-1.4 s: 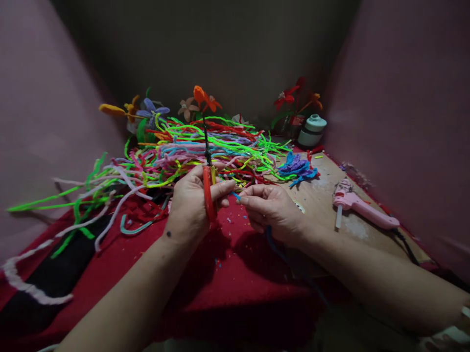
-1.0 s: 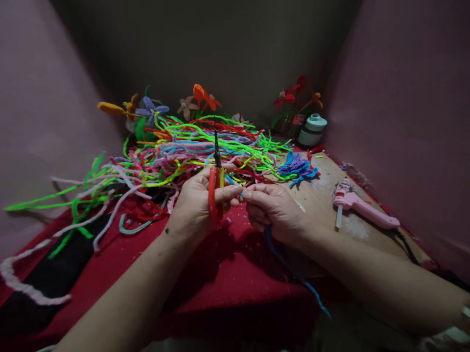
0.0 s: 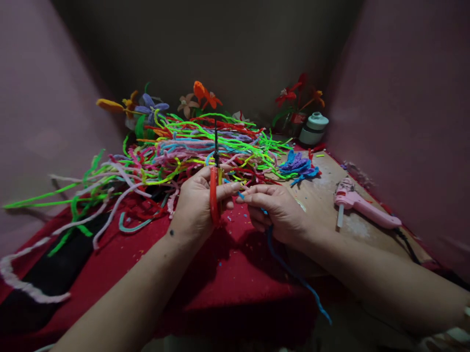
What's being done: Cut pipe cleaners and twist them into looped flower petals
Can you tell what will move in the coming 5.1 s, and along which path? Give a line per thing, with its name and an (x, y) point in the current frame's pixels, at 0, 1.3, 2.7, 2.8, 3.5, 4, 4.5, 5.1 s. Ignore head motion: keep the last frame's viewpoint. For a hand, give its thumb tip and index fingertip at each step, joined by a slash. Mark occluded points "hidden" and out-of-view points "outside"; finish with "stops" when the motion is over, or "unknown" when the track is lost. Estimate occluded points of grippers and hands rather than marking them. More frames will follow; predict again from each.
red and yellow scissors: (216, 173) (233, 180) (233, 180) (233, 181) (233, 181) (234, 184) (215, 172) (169, 155)
blue pipe cleaner: (274, 251) (283, 246) (284, 243) (284, 243) (283, 243) (283, 243) (274, 248) (238, 205)
left hand: (247, 186)/(231, 175) (222, 196)/(232, 174) (221, 194)/(229, 174) (222, 194)/(229, 174) (220, 193)/(228, 174) (221, 194)/(229, 181) (241, 183)/(230, 164) (204, 161)/(189, 148)
right hand: (243, 199)/(247, 204) (263, 174)/(266, 177) (264, 172)/(267, 172) (265, 172)/(267, 171) (265, 175)/(267, 173) (264, 175)/(264, 171) (242, 199)/(240, 203) (239, 207)/(234, 215)

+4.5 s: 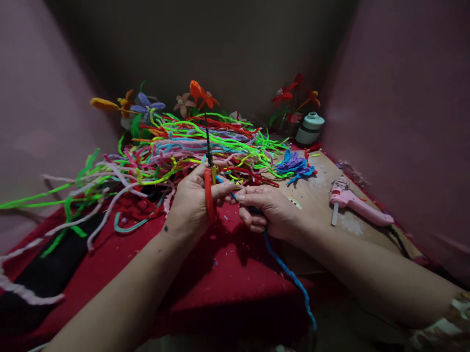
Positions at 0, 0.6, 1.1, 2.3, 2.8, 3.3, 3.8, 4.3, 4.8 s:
red and yellow scissors: (210, 171) (164, 154) (205, 170) (185, 159) (166, 155) (202, 170) (198, 166) stops
blue pipe cleaner: (269, 246) (233, 204) (245, 207) (218, 183) (205, 179) (213, 170) (206, 164) (203, 162) (200, 160)
left hand: (236, 182)/(226, 163) (199, 160)/(184, 148) (230, 180)/(218, 178) (216, 172)/(205, 158) (203, 164)/(191, 165) (230, 179)/(221, 180) (227, 178)/(215, 177) (224, 175)/(215, 168) (223, 176)/(211, 173)
right hand: (237, 198)/(235, 203) (234, 206)/(229, 214) (236, 200)/(230, 208) (235, 207)/(230, 215) (235, 209)/(228, 220) (236, 203)/(230, 213) (235, 203)/(228, 214) (235, 206)/(226, 212) (235, 203)/(236, 204)

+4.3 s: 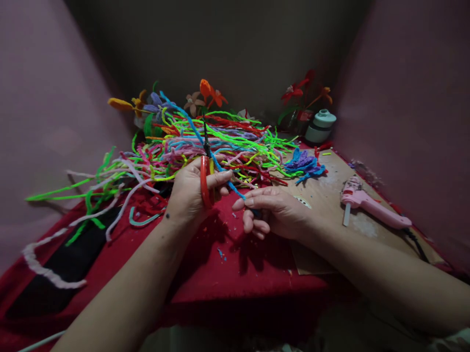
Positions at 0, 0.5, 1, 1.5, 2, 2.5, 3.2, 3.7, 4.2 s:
red and yellow scissors: (206, 160) (206, 161) (219, 168) (229, 169) (232, 176) (233, 176) (232, 177) (218, 165) (223, 166)
blue pipe cleaner: (214, 159) (211, 157) (217, 158) (237, 144) (241, 142) (240, 143) (240, 145) (233, 159) (236, 158)
left hand: (234, 172)/(225, 166) (233, 173)/(221, 170) (243, 180)/(231, 177) (227, 182)/(231, 162) (222, 182)/(232, 164) (220, 184)/(231, 165) (221, 188)/(231, 172) (243, 175)/(234, 163) (248, 183)/(235, 164)
right hand: (245, 203)/(236, 209) (244, 200)/(245, 201) (247, 201)/(243, 200) (266, 173)/(265, 172) (269, 170)/(267, 168) (268, 171)/(262, 171) (267, 172)/(266, 177) (252, 188)/(249, 191) (243, 196)/(247, 205)

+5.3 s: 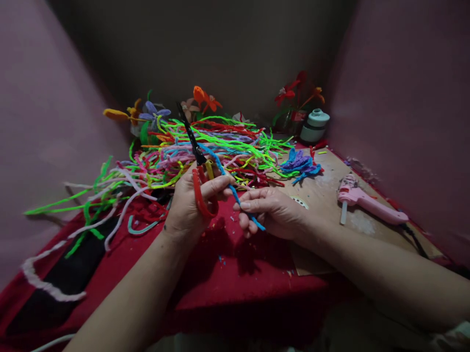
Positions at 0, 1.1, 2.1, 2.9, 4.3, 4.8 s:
red and yellow scissors: (201, 165) (196, 163) (206, 168) (205, 168) (233, 180) (228, 199)
blue pipe cleaner: (220, 165) (206, 157) (206, 151) (211, 152) (236, 133) (264, 123)
left hand: (230, 178)/(223, 167) (227, 178)/(219, 156) (233, 182)/(226, 159) (230, 181)/(224, 164) (222, 192)/(225, 173) (222, 202)/(225, 197)
right hand: (241, 206)/(239, 210) (240, 201)/(244, 208) (243, 201)/(244, 203) (247, 195)/(248, 197) (266, 173)/(266, 173) (269, 162)/(271, 165)

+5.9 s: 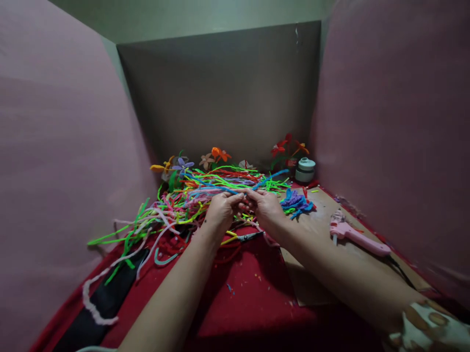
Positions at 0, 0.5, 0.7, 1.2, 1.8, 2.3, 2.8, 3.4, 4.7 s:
blue pipe cleaner: (242, 192) (246, 197) (242, 197) (235, 194) (231, 190) (231, 191) (232, 190) (231, 192) (233, 195)
left hand: (245, 193)/(243, 194) (245, 196)/(243, 199) (246, 201)/(244, 200) (244, 199)/(243, 205) (238, 193)/(241, 196) (238, 191)/(240, 193) (239, 192)/(240, 195) (238, 192)/(236, 199) (243, 200)/(235, 210)
right hand: (245, 188)/(248, 195) (244, 198)/(246, 204) (242, 201)/(243, 211) (240, 205)/(241, 213) (243, 202)/(243, 202) (244, 198)/(244, 203) (240, 203)/(242, 205) (236, 206)/(239, 211) (237, 209)/(241, 215)

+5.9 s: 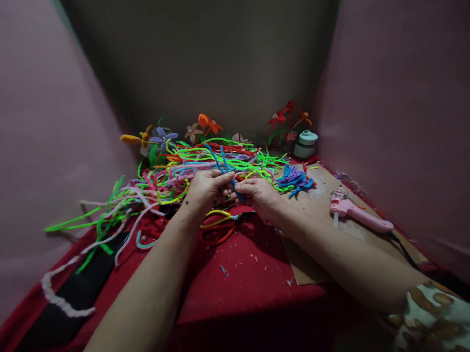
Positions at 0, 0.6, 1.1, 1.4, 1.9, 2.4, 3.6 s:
blue pipe cleaner: (228, 172) (234, 172) (234, 179) (225, 191) (230, 180) (235, 175) (232, 186)
left hand: (237, 175)/(230, 183) (233, 180)/(233, 186) (229, 187)/(226, 192) (230, 188)/(222, 193) (232, 178)/(233, 174) (237, 180)/(229, 187) (232, 180)/(229, 186)
right hand: (234, 189)/(234, 191) (236, 187)/(238, 189) (234, 191)/(236, 193) (236, 190)/(234, 195) (236, 179)/(235, 182) (238, 186)/(238, 192) (233, 183)/(231, 190)

